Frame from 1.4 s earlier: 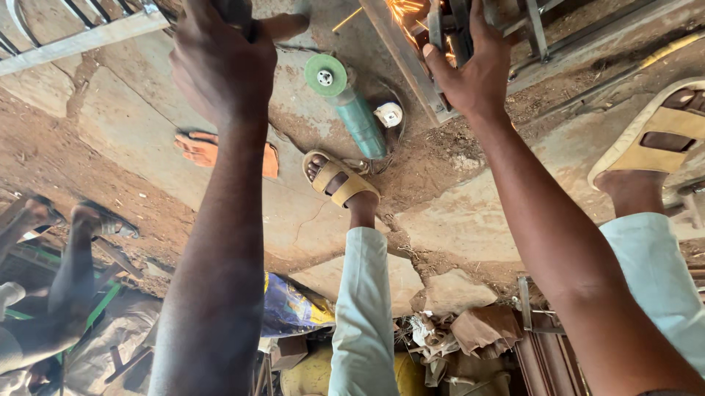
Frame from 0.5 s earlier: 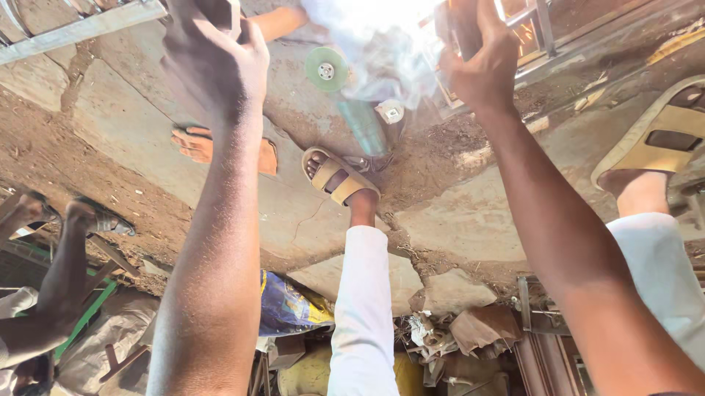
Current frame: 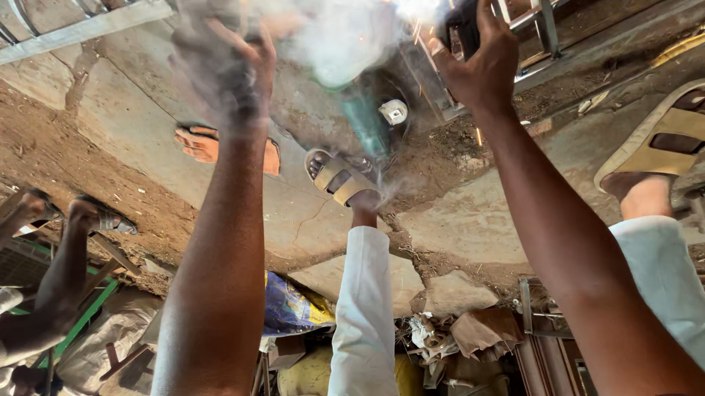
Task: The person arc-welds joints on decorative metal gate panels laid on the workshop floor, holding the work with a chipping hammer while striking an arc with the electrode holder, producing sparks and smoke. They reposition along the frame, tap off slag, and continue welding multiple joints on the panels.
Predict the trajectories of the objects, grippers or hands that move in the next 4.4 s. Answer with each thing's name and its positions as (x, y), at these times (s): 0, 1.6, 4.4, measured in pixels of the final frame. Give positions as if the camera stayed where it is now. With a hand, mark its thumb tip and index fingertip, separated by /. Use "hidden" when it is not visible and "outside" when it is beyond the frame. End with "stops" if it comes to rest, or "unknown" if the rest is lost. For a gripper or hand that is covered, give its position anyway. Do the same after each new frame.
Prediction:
black welding electrode holder: (460, 27) outside outside
wooden-handled hammer: (242, 22) (259, 25) outside
decorative metal gate panel: (545, 27) (545, 27) outside
left hand: (244, 21)/outside (256, 29)/(218, 13) (611, 155)/(593, 146)
right hand: (434, 41)/outside outside outside

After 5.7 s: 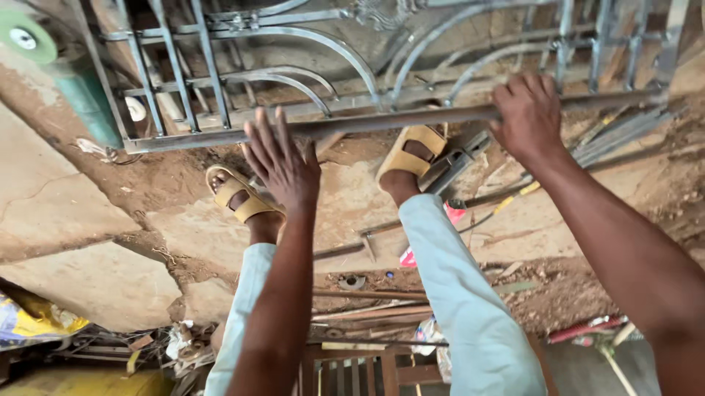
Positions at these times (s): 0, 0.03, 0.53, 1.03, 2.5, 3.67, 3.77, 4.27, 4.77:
black welding electrode holder: (454, 167) (454, 167) (454, 167) (454, 167) (454, 167) (454, 167) (454, 167) (454, 167) (464, 147)
decorative metal gate panel: (380, 33) (377, 25) (355, 10) (383, 113) (374, 2) stops
left hand: (309, 147)/(279, 114) (305, 141)/(280, 106) (228, 44)/(215, 68) (273, 159)/(265, 165) (327, 56)/(314, 14) (400, 168)/(410, 152) (412, 166)/(418, 151) (474, 125)/(479, 123) (393, 94)/(410, 97)
right hand: (492, 123)/(499, 100) (495, 123)/(503, 100) (627, 61)/(631, 24) (582, 148)/(577, 136) (435, 41)/outside (479, 200)/(481, 194) (491, 189)/(495, 181) (446, 125)/(451, 113) (428, 159)/(435, 155)

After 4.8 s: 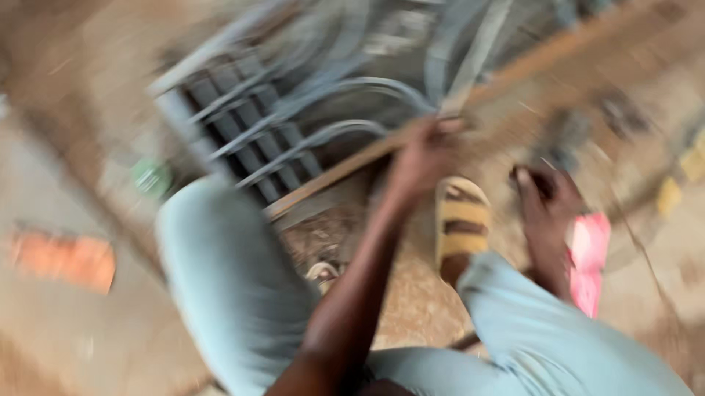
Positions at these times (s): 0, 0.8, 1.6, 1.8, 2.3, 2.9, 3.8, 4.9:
black welding electrode holder: (560, 148) (540, 178) (530, 194) (517, 183) (516, 177) (539, 182) (628, 116) (632, 110)
welding electrode rod: (476, 55) (452, 138) (442, 127) (439, 127) (437, 117) (464, 87) (682, 14) (679, 23)
left hand: (447, 123)/(467, 121) (414, 151)/(398, 157) (418, 124)/(409, 118) (426, 126)/(420, 123) (415, 116)/(420, 113) (453, 117)/(464, 101) (454, 195)/(456, 184) (452, 196)/(452, 188)
right hand: (522, 182)/(529, 175) (552, 210)/(529, 184) (502, 228)/(523, 200) (495, 219)/(522, 193) (497, 216)/(520, 189) (532, 199)/(535, 181) (561, 124)/(625, 125) (563, 122)/(621, 127)

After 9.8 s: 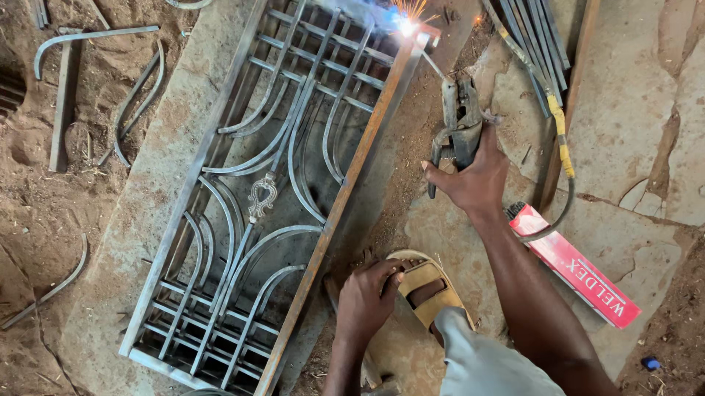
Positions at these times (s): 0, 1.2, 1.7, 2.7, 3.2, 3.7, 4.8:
black welding electrode holder: (462, 121) (464, 120) (464, 120) hidden hidden (438, 130) (444, 100)
welding electrode rod: (433, 64) (432, 52) (434, 58) hidden hidden hidden (404, 44)
left hand: (400, 275)/(398, 264) (402, 275)/(399, 265) (401, 274)/(395, 263) (435, 274)/(421, 250) (443, 245)/(417, 208) (441, 238)/(420, 201) (453, 197)/(407, 150)

